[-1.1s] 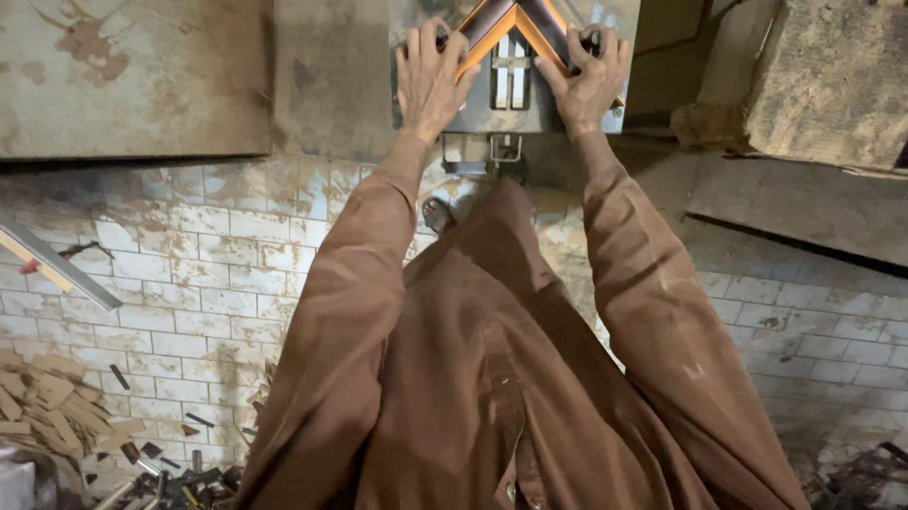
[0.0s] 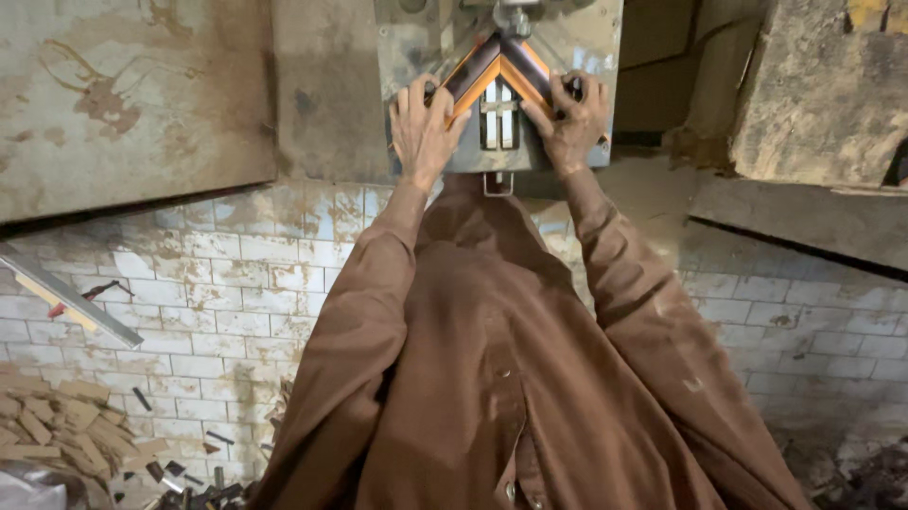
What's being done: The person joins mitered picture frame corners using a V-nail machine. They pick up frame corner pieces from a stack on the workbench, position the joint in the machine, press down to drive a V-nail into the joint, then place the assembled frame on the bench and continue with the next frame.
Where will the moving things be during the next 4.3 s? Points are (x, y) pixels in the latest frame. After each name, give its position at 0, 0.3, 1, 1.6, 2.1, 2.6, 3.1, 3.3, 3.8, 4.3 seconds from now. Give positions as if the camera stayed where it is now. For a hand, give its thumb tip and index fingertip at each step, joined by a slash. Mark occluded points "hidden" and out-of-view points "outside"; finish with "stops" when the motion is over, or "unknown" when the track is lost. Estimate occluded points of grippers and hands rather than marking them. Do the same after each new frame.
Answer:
dark frame strip with orange edge: (467, 76) (466, 78) (462, 59) (448, 73) (450, 73) (449, 75) (450, 70) (447, 77) (474, 218) (500, 212)
dark frame strip with orange edge: (533, 76) (535, 76) (546, 55) (541, 58) (540, 56) (543, 58) (544, 54) (539, 63) (535, 153) (502, 111)
left hand: (469, 115)/(449, 109) (468, 119)/(449, 112) (473, 83)/(454, 64) (435, 112)/(408, 92) (438, 115)/(409, 96) (437, 114)/(406, 99) (435, 112)/(408, 95) (437, 118)/(409, 110) (495, 171)/(518, 122) (478, 158)/(469, 117)
right hand: (521, 106)/(552, 78) (521, 105)/(553, 78) (520, 72)/(554, 37) (520, 70)/(552, 31) (521, 72)/(551, 39) (522, 74)/(552, 40) (517, 69)/(551, 29) (515, 70)/(551, 24) (535, 172)/(549, 140) outside

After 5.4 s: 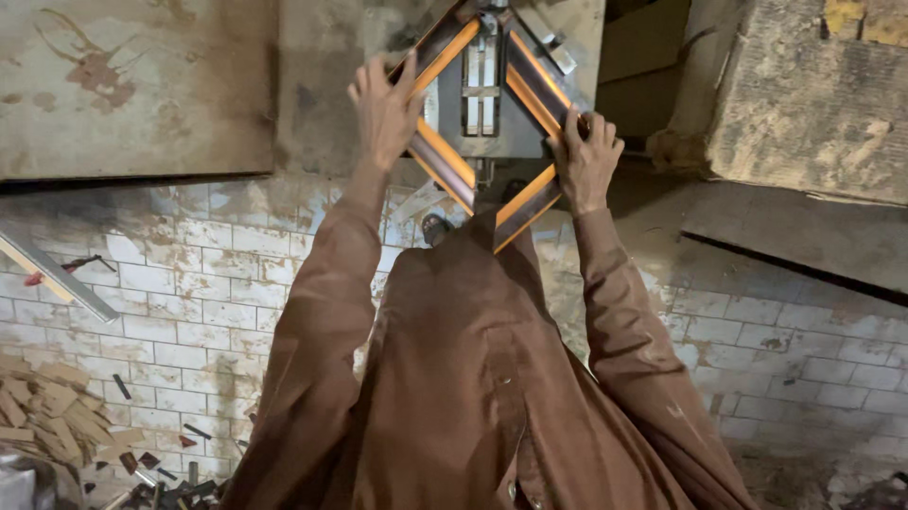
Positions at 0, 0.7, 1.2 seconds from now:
dark frame strip with orange edge: (441, 163) (443, 156) (441, 184)
dark frame strip with orange edge: (443, 47) (444, 44) (447, 71)
L-shaped dark and orange frame half: (546, 120) (538, 118) (534, 149)
left hand: (427, 96)/(414, 53) (451, 70)/(432, 21) (451, 96)/(429, 50)
right hand: (548, 140)/(571, 107) (510, 63)/(537, 19) (506, 92)/(530, 51)

